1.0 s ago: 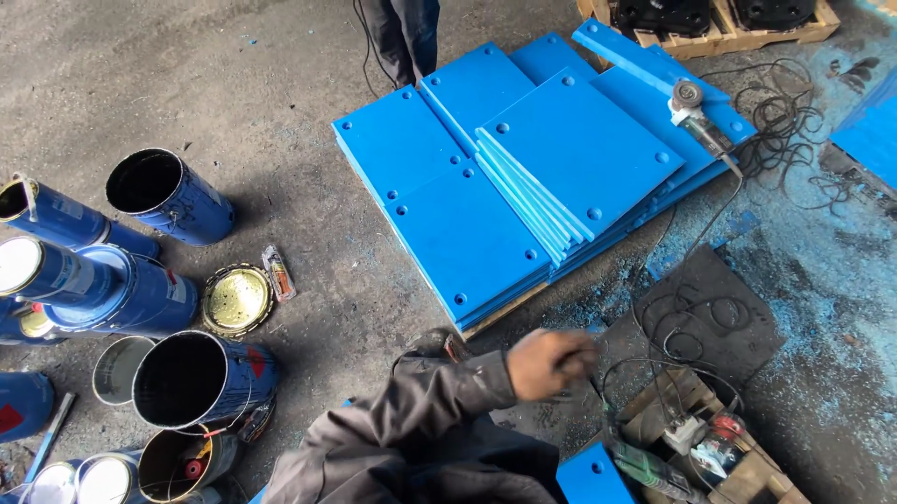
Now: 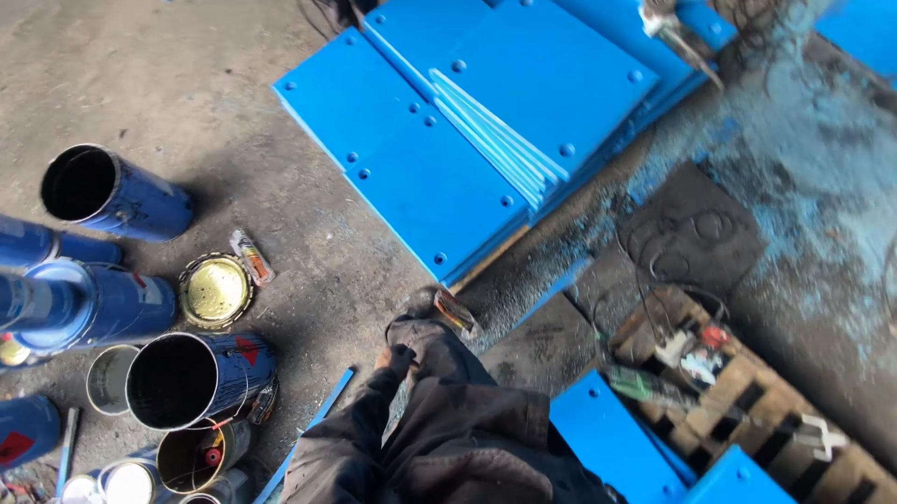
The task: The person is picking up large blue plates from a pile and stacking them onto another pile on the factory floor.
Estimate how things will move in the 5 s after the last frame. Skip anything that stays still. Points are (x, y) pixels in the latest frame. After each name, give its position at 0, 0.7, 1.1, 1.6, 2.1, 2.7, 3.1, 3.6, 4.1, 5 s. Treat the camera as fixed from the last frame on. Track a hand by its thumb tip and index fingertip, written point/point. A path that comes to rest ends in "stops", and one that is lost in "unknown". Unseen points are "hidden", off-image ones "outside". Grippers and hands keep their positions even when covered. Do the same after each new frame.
left hand: (414, 351)/(414, 356) (398, 349)/(400, 350) (418, 337)/(419, 345) (521, 337)/(521, 335) outside/(894, 486) (606, 329)/(609, 323) (469, 333)/(472, 323) (493, 354)/(497, 346) (493, 368)/(494, 363) (489, 418)/(487, 413)
right hand: (603, 489)/(606, 471) outside outside/(586, 502) outside/(586, 501) (582, 477)/(588, 469) (568, 388)/(570, 375) (584, 487)/(589, 479) outside outside outside

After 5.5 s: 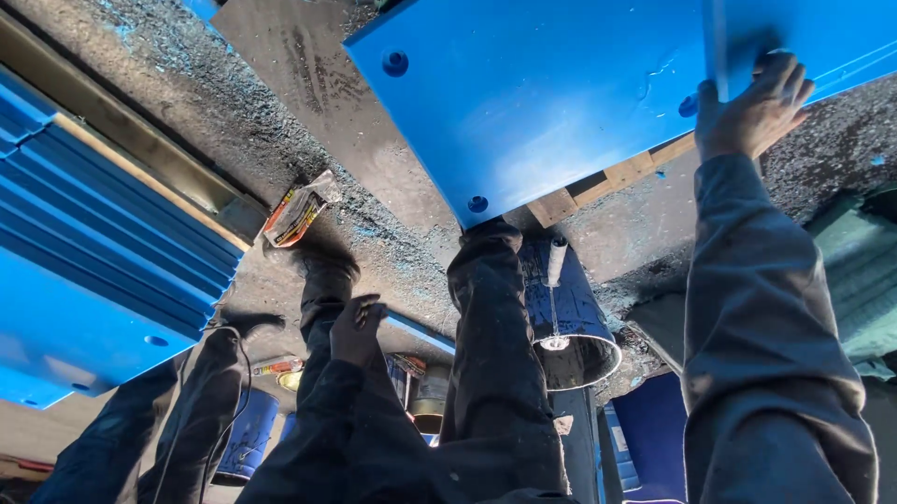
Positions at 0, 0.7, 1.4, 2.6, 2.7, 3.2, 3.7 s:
blue plate with corner holes: (810, 28) (756, 62) (729, 58) outside outside outside outside
left hand: (378, 309)/(378, 298) (438, 134)/(413, 106) (496, 3)/outside (158, 463)/(169, 438) (146, 448)/(159, 426) (138, 382)/(141, 380) (70, 389)/(93, 389)
right hand: (705, 90)/(793, 54) (642, 189)/(675, 200) (683, 206)/(717, 195) (340, 267)/(373, 253) (281, 272)/(316, 252) (154, 281)/(192, 240) (142, 296)/(175, 266)

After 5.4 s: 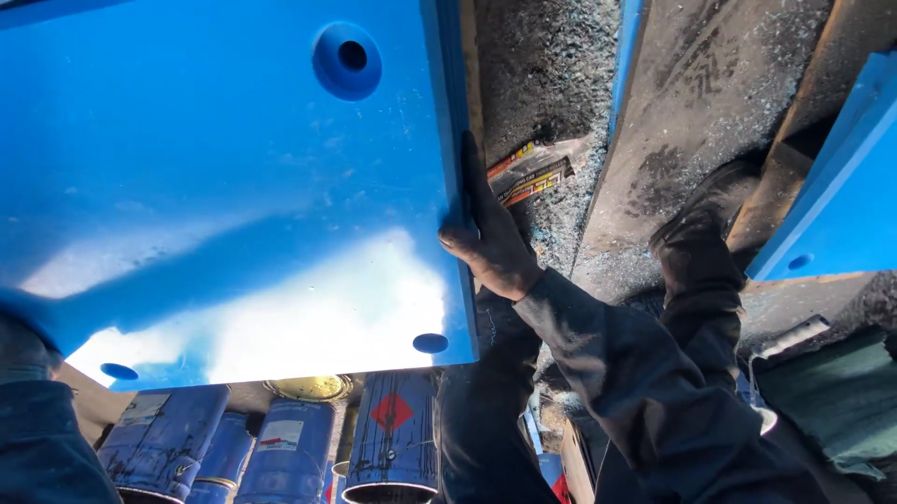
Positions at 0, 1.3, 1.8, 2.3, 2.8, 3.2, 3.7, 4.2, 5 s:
blue plate with corner holes: (217, 189) (316, 292) (316, 292) (316, 292) (316, 292) (316, 292) (316, 292) (316, 292) hidden
blue plate with corner holes: outside outside outside outside outside outside (849, 370) (303, 388) (127, 302)
right hand: (448, 234)/(474, 135) (691, 266)/(677, 244) outside outside outside outside outside (555, 226)/(579, 139) (414, 69)/outside

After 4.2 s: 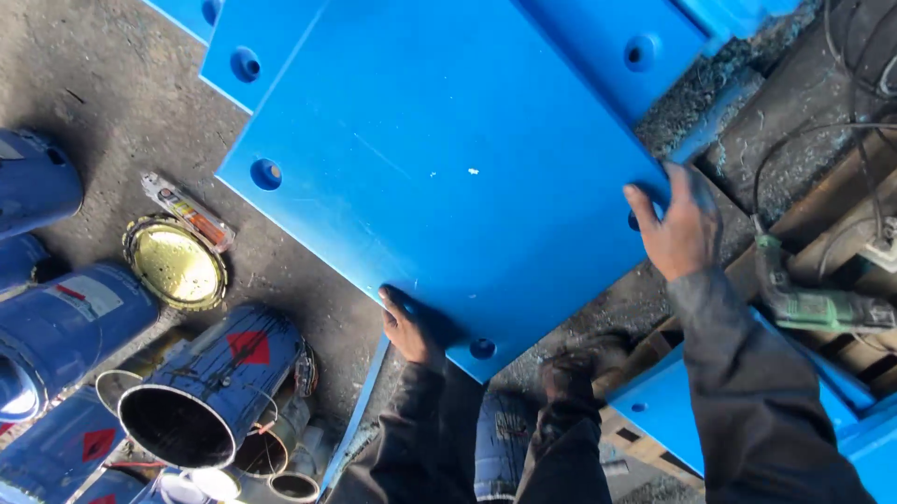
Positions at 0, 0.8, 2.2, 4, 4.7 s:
blue plate with corner holes: (442, 161) (461, 24) hidden (478, 118) (478, 118)
blue plate with corner holes: (791, 494) (791, 494) (733, 485) (741, 446) (463, 56)
left hand: (383, 296)/(398, 289) (226, 69)/(220, 62) (586, 355)/(579, 340) (549, 431)/(534, 432) (362, 251)/(368, 245)
right hand: (622, 205)/(658, 175) (663, 66)/(703, 50) (743, 487)/(753, 498) outside/(740, 493) (664, 128)/(719, 105)

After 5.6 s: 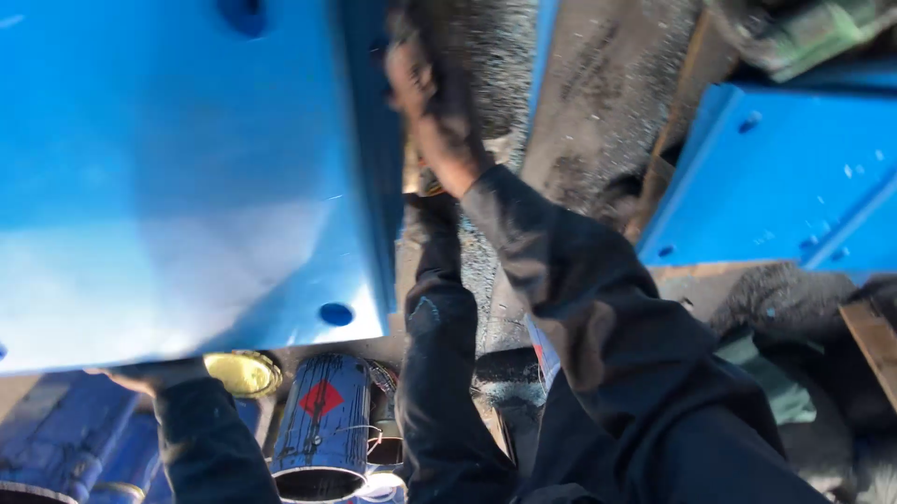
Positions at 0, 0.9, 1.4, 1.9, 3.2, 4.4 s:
blue plate with corner holes: (161, 168) hidden hidden (791, 295) (791, 295) hidden
blue plate with corner holes: (866, 238) outside (884, 235) outside (83, 269) (249, 214)
left hand: (97, 341)/(113, 295) (629, 243)/(620, 230) (747, 199)/(746, 176) (832, 197)/(783, 183) (270, 370)/(282, 339) (275, 353)/(271, 295)
right hand: (407, 71)/(401, 34) (819, 244)/(825, 253) (798, 268)/(799, 275) (803, 319)/(774, 321) (450, 116)/(510, 20) (566, 263)/(562, 243)

